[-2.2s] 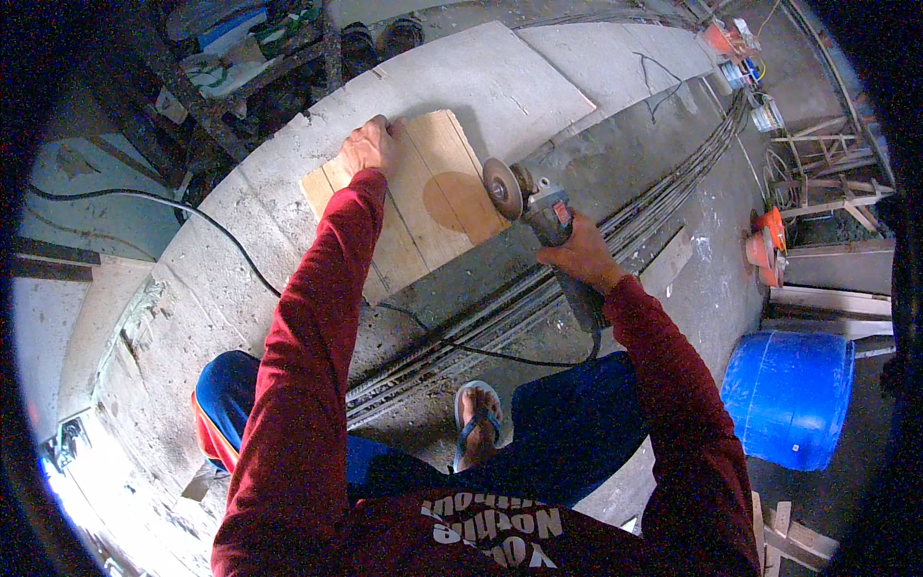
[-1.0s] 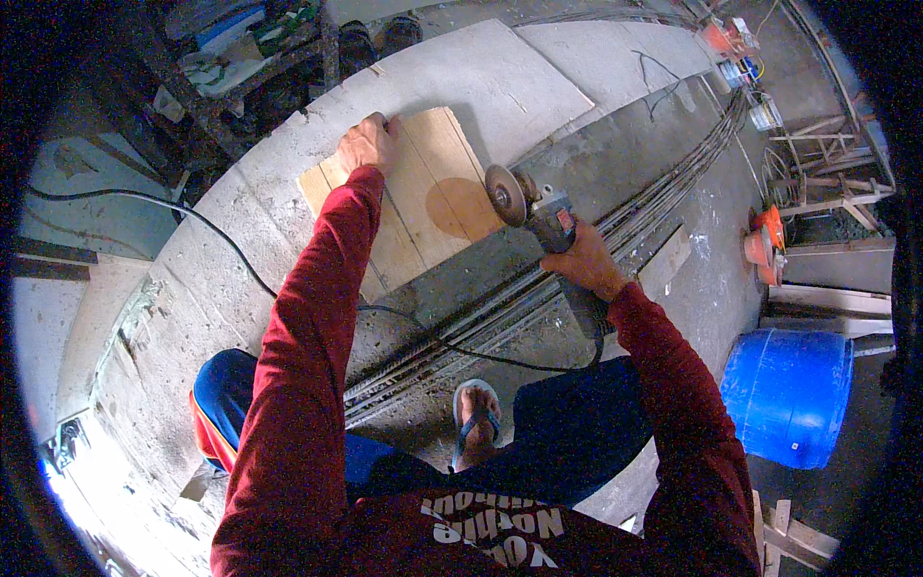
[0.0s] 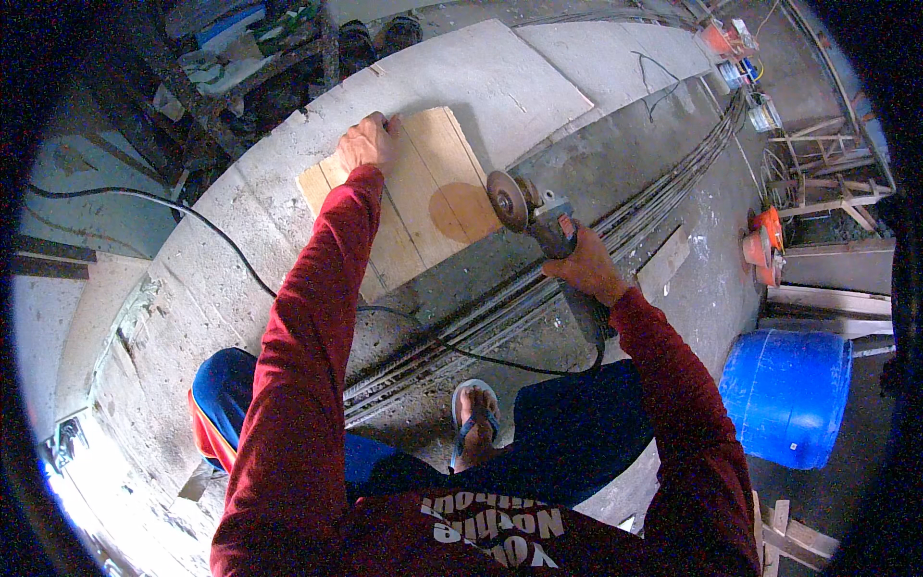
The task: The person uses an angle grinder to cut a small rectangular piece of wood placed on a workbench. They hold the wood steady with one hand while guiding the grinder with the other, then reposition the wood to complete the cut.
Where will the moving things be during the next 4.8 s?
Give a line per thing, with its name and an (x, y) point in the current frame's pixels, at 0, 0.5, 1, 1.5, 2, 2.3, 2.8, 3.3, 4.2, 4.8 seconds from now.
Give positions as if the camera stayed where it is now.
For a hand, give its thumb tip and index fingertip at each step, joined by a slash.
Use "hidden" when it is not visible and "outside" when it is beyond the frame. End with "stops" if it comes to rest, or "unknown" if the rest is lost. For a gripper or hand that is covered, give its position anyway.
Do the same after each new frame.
small rectangular wooden board: (408, 200) (408, 199) (408, 200) (410, 197) (410, 197) (414, 191) (415, 207) (419, 213) stops
corded angle grinder: (554, 232) (555, 234) (556, 235) (568, 235) (553, 181) (577, 172) (551, 197) (550, 197) (538, 190) (537, 190)
right hand: (544, 267)/(555, 232) (549, 271)/(559, 234) (549, 269)/(558, 234) (558, 268)/(567, 235) (539, 213)/(548, 196) (556, 203)/(564, 191) (543, 227)/(550, 215) (541, 228)/(547, 218) (532, 218)/(542, 210) (529, 218)/(539, 210)

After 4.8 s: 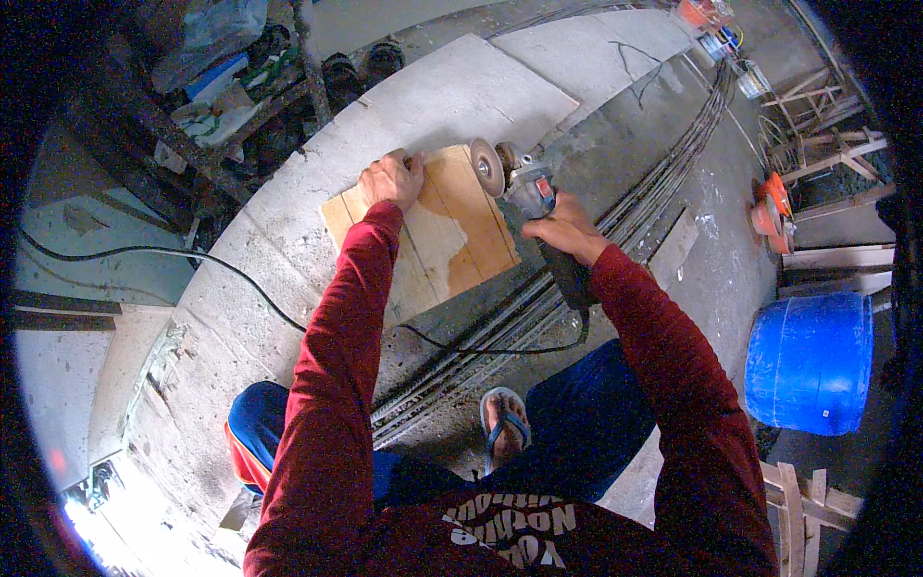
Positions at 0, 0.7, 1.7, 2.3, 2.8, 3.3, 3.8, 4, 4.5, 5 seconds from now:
corded angle grinder: (534, 196) (529, 192) (533, 204) (537, 205) (540, 210) (541, 214) (543, 218) (544, 220) (549, 226) (567, 224)
right hand: (530, 225)/(539, 215) (524, 221)/(532, 212) (530, 232)/(537, 219) (528, 236)/(536, 216) (534, 240)/(541, 219) (535, 245)/(543, 224) (538, 253)/(545, 226) (539, 254)/(548, 227) (543, 258)/(554, 231) (557, 259)/(568, 233)

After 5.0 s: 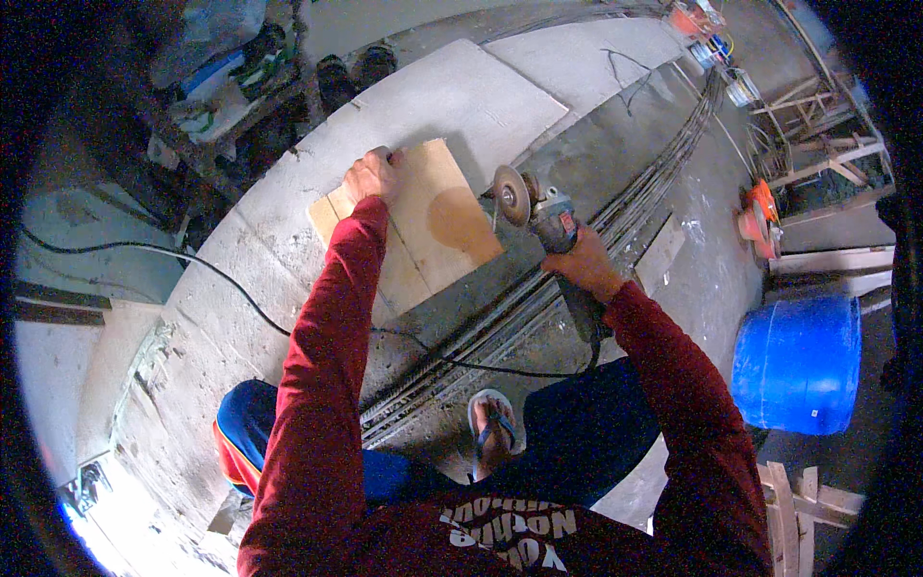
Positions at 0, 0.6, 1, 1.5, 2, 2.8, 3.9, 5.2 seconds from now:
small rectangular wooden board: (411, 228) (402, 217) (396, 216) (401, 211) (397, 191) (381, 173) (358, 156) (417, 227)
corded angle grinder: (555, 228) (572, 201) (556, 204) (549, 209) (544, 206) (544, 215) (562, 201) (564, 191)
left hand: (401, 152)/(386, 160) (368, 128)/(358, 150) (364, 128)/(353, 148) (367, 123)/(355, 140) (386, 99)/(369, 113) (369, 81)/(351, 98) (333, 68)/(318, 84) (411, 172)/(387, 154)
right hand: (545, 262)/(556, 236) (554, 228)/(561, 214) (547, 234)/(561, 204) (545, 242)/(563, 202) (543, 240)/(563, 204) (542, 244)/(560, 213) (548, 231)/(566, 196) (546, 216)/(552, 200)

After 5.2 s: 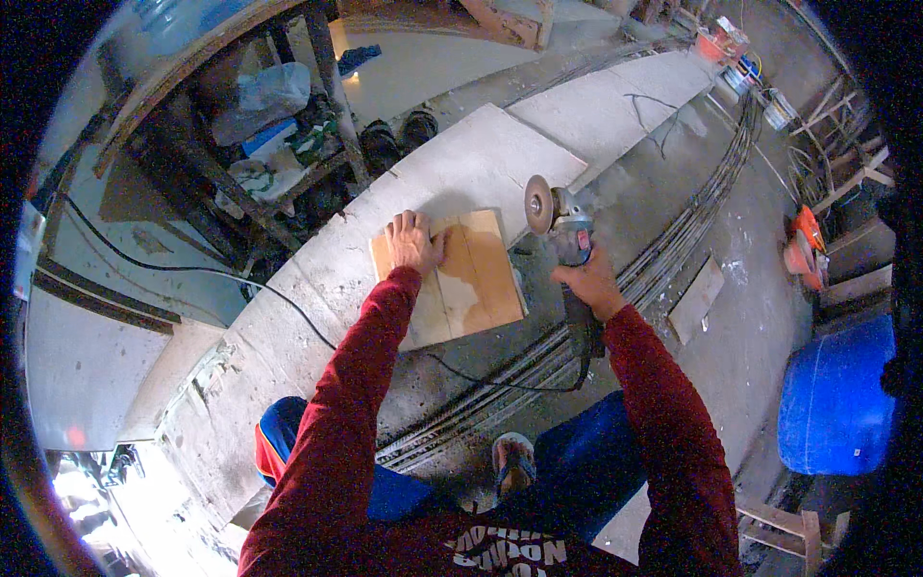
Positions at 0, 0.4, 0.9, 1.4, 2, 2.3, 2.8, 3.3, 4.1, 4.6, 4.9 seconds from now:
small rectangular wooden board: (448, 281) (444, 281) (455, 284) (453, 285) (454, 285) (453, 284) (447, 287) (448, 288) (436, 253) outside (307, 206)
corded angle grinder: (571, 245) (542, 238) (518, 237) (505, 233) (509, 229) (514, 232) (506, 234) (503, 232) (572, 212) (695, 91) outside
left hand: (442, 233)/(421, 217) (427, 222)/(413, 224) (438, 225)/(430, 229) (437, 232)/(432, 229) (437, 238)/(433, 231) (432, 239)/(429, 235) (432, 239)/(428, 230) (435, 231)/(426, 234) (406, 210)/(400, 218) (177, 13)/(179, 45) (96, 271)/(133, 306)
right hand: (555, 270)/(561, 255) (531, 270)/(537, 254) (512, 268)/(520, 253) (499, 261)/(508, 252) (498, 263)/(507, 251) (505, 261)/(514, 248) (500, 260)/(511, 246) (494, 258)/(513, 236) (549, 234)/(559, 216) (681, 101)/(689, 96) outside

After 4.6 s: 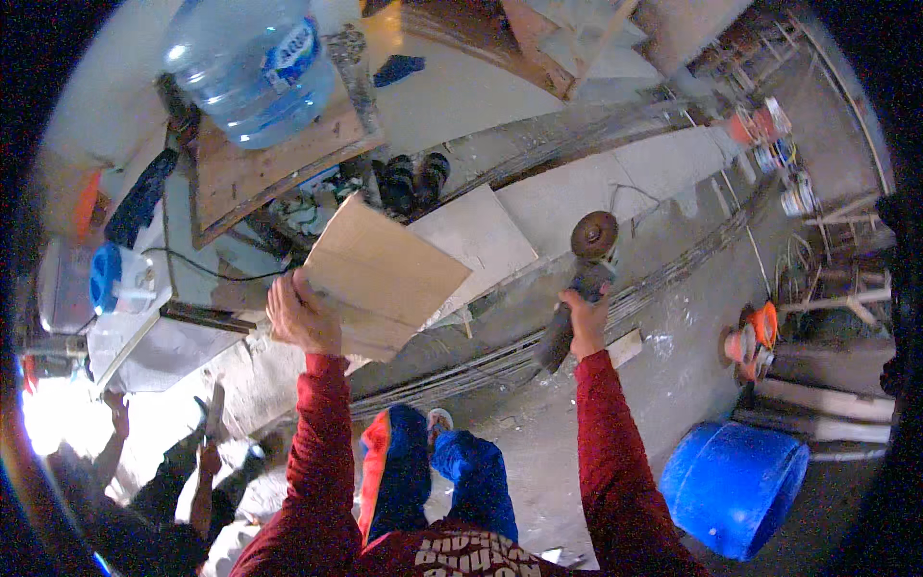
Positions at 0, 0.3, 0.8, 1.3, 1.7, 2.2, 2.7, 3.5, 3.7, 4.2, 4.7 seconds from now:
small rectangular wooden board: (372, 281) (367, 360) (471, 324) (537, 283) (554, 248) (497, 233) (468, 220) (458, 215) stops
corded angle grinder: (586, 284) (624, 171) (565, 85) (492, 60) (466, 113) (450, 146) (441, 162) (438, 168) (434, 175) (421, 187) (422, 188)
left hand: (300, 276)/(301, 279) (291, 370)/(299, 373) (404, 361)/(411, 366) (494, 329)/(504, 335) (529, 291)/(536, 295) (468, 257)/(476, 264) (433, 231)/(435, 241) (464, 213)/(442, 226) stops
right hand: (565, 293)/(582, 284) (603, 182)/(616, 167) (554, 101)/(559, 89) (500, 83)/(489, 60) (483, 112)/(453, 100) (465, 147)/(444, 137) (457, 165)/(436, 156) (457, 173)/(435, 164) (452, 179)/(431, 171) (442, 188)/(423, 180) (442, 191)/(423, 184)

